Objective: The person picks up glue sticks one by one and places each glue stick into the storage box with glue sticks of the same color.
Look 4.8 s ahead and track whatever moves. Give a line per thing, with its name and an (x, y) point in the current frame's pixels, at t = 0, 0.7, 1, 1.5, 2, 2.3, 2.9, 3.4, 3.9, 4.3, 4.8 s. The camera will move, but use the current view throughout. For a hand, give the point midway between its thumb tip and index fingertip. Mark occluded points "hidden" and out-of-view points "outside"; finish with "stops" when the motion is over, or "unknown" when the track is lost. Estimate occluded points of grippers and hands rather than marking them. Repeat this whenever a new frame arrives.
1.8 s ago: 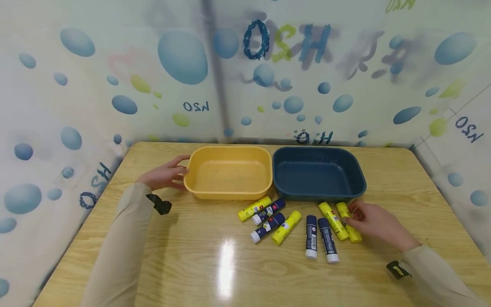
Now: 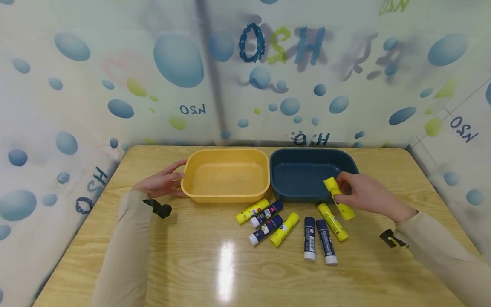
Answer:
yellow glue stick: (339, 198) (324, 178) (326, 172) (336, 175) (336, 181) (336, 182) (332, 178) stops
right hand: (332, 194) (317, 175) (321, 171) (329, 175) (330, 179) (329, 177) (336, 182) (325, 199) (324, 219) (330, 227) (327, 224)

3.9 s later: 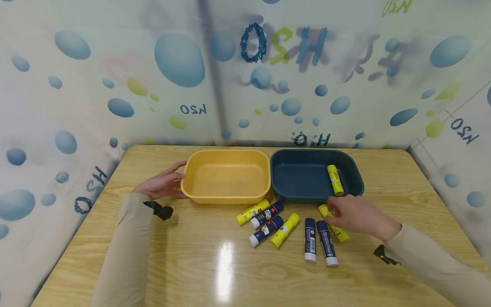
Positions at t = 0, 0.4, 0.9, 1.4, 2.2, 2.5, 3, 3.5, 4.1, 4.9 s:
yellow glue stick: (334, 223) (334, 223) (331, 221) (331, 221) (332, 224) (332, 224) (328, 223) (329, 214) (335, 198) (329, 181)
right hand: (325, 220) (331, 228) (328, 225) (326, 224) (325, 226) (324, 227) (321, 227) (323, 219) (328, 198) (322, 181)

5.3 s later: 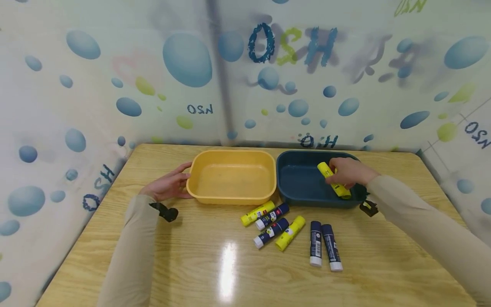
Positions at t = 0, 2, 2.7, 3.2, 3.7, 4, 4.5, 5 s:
right hand: (325, 178) (327, 181) (316, 199) (316, 218) (323, 232) stops

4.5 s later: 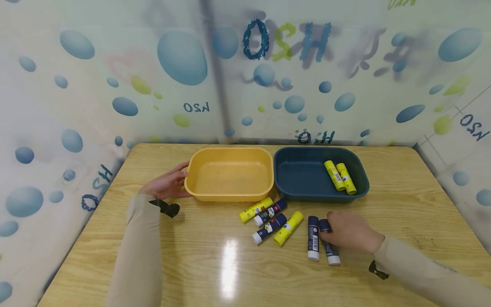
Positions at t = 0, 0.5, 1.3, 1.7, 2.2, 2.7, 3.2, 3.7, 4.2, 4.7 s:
navy glue stick with white base: (330, 242) (332, 240) (323, 229) (315, 221) (301, 206) (290, 194) (279, 186) (266, 176) (257, 168) (256, 170)
right hand: (322, 232) (321, 230) (313, 221) (303, 213) (293, 199) (284, 187) (274, 180) (261, 170) (252, 165) (250, 164)

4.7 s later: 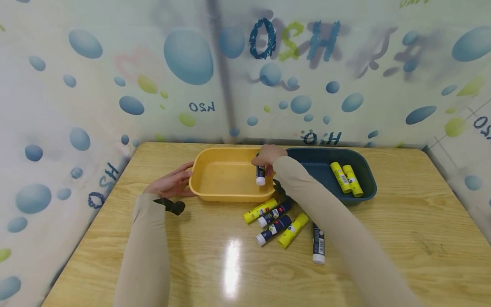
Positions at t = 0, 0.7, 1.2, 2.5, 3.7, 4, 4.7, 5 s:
navy glue stick with white base: (261, 171) (262, 178) (264, 183) (267, 174) stops
right hand: (255, 164) (256, 168) (258, 169) (263, 157) (298, 194) (305, 211) (322, 237) (318, 238)

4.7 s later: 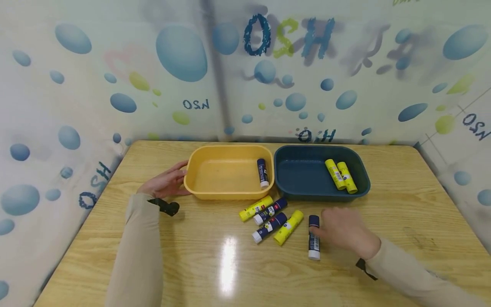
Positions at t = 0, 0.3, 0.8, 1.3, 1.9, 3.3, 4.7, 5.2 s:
navy glue stick with white base: (314, 237) (314, 237) (307, 236) (313, 233) (313, 226) (268, 198) (248, 171) (249, 172)
right hand: (317, 233) (314, 234) (307, 233) (308, 231) (305, 224) (258, 198) (240, 168) (245, 172)

